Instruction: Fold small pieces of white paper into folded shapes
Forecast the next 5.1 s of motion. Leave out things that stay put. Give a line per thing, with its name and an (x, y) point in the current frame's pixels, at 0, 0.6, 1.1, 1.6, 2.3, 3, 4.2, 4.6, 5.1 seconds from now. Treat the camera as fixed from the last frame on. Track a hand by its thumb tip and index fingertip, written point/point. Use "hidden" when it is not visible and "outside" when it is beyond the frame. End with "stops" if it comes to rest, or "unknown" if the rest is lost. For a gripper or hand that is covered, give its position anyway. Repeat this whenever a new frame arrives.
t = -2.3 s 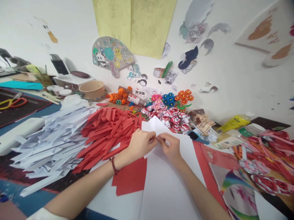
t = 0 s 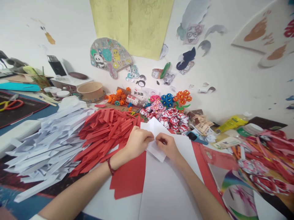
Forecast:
small white paper piece: (156, 137) (154, 134) (155, 132) (152, 133) (158, 127) stops
left hand: (152, 137)/(154, 141) (149, 130)/(149, 133) (148, 129)/(148, 132) (141, 121)/(142, 122) (155, 136)/(159, 127) (160, 140)/(159, 130) (160, 141)/(159, 130) (160, 142)/(159, 131) (159, 140)/(158, 138)
right hand: (158, 142)/(157, 143) (161, 141)/(160, 142) (161, 140)/(160, 140) (163, 135)/(162, 138) (161, 135)/(162, 141) (161, 137)/(158, 137) (160, 138)/(157, 136) (160, 138)/(159, 138) (160, 138)/(157, 136)

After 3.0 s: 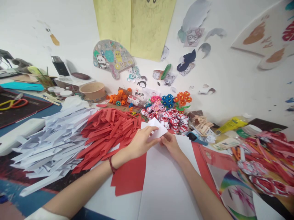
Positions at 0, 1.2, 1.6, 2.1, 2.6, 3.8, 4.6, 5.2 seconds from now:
small white paper piece: (157, 128) (157, 128) (157, 129) (158, 129) (157, 128) (156, 140) (154, 143) (154, 144)
left hand: (160, 140)/(159, 130) (160, 140)/(160, 129) (161, 142)/(159, 130) (160, 139)/(159, 137) (159, 138)/(158, 137) (155, 133)/(153, 134) (155, 138)/(155, 138) (155, 139)/(156, 140)

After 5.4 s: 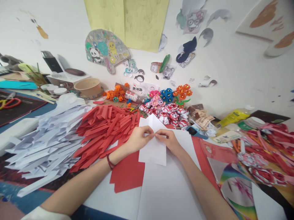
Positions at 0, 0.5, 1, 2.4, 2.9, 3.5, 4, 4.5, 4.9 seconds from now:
right hand: (156, 135)/(155, 137) (156, 134)/(156, 136) (156, 133)/(155, 134) (157, 133)/(157, 135) (159, 131)/(157, 132) (157, 131)/(158, 130) (157, 131)/(157, 134) stops

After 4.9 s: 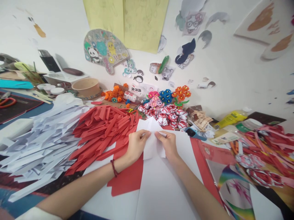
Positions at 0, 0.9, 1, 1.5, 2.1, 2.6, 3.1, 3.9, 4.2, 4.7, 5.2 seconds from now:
small white paper piece: (153, 137) (153, 136) (153, 136) (152, 135) (152, 135) (152, 135) (153, 132) (153, 133) (154, 132) (151, 129) (148, 129)
left hand: (150, 133)/(151, 135) (150, 134)/(149, 133) (150, 134)/(149, 133) (150, 133)/(149, 132) (150, 133)/(148, 133) (150, 132)/(149, 132) (151, 132)/(149, 132) (151, 132)/(149, 136) (151, 133)/(151, 132) stops

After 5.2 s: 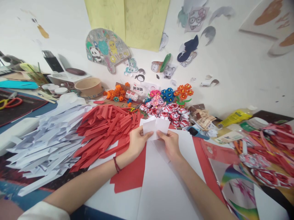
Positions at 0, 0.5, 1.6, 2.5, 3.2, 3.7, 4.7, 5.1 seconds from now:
left hand: (153, 132)/(152, 128) (153, 132)/(152, 128) (153, 132)/(152, 128) (154, 133)/(153, 131) (152, 131)/(152, 130) (154, 132)/(152, 131) (153, 131)/(151, 135) (153, 131)/(149, 137)

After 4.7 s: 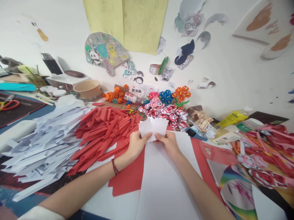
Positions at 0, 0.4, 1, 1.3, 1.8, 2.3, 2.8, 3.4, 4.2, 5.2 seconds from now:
small white paper piece: (147, 128) (147, 129) (147, 130) (147, 131) (148, 131) (147, 128) (150, 129) (150, 128) (148, 127) (137, 127)
small white paper piece: (160, 126) (162, 127) (160, 127) (161, 131) (162, 129) (164, 126) (154, 129) hidden hidden hidden
folded white paper rectangle: hidden hidden hidden hidden hidden (160, 149) (160, 149) (161, 151) (162, 152) (162, 142)
left hand: (152, 133)/(150, 137) (151, 133)/(148, 138) (151, 135)/(151, 134) (152, 135)/(150, 136) (152, 135)/(151, 135) (150, 130)/(149, 132) (148, 128)/(143, 139) (146, 126)/(143, 133) (145, 130)/(148, 126) (146, 139)/(147, 140)
right hand: (155, 134)/(155, 135) (155, 133)/(155, 133) (154, 135)/(155, 133) (155, 134)/(156, 134) (155, 134)/(157, 134) (161, 130)/(162, 130) (154, 134)/(154, 141) (152, 134)/(153, 142) (159, 142)/(165, 141) (168, 139)/(171, 134)

